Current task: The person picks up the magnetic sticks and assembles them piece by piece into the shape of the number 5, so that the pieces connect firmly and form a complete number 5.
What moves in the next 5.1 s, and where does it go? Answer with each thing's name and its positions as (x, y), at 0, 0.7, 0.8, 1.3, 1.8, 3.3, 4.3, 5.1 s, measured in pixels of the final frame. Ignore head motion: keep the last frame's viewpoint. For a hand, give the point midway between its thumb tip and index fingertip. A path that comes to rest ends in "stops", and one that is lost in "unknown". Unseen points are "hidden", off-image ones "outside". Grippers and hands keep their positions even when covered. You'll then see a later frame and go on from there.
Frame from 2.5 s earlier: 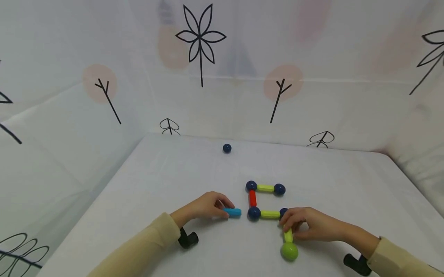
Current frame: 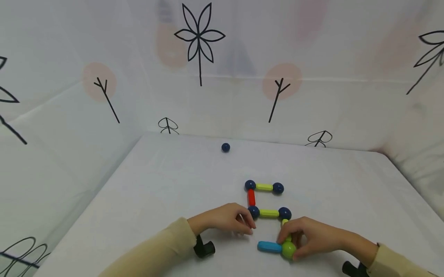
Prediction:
dark blue magnetic ball: (225, 148) (225, 148) (225, 148) (225, 148) (226, 147) (223, 163) (228, 195) (245, 230)
left hand: (259, 231) (234, 168) (233, 163) (226, 149) (230, 146) (229, 162) (234, 195) (250, 231)

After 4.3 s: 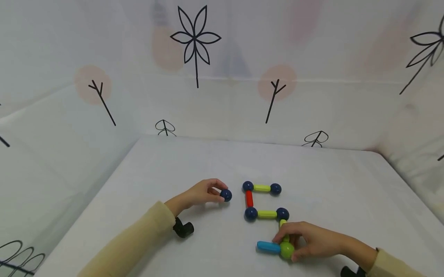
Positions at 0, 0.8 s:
dark blue magnetic ball: (225, 195) (242, 231)
left hand: (232, 196) (248, 232)

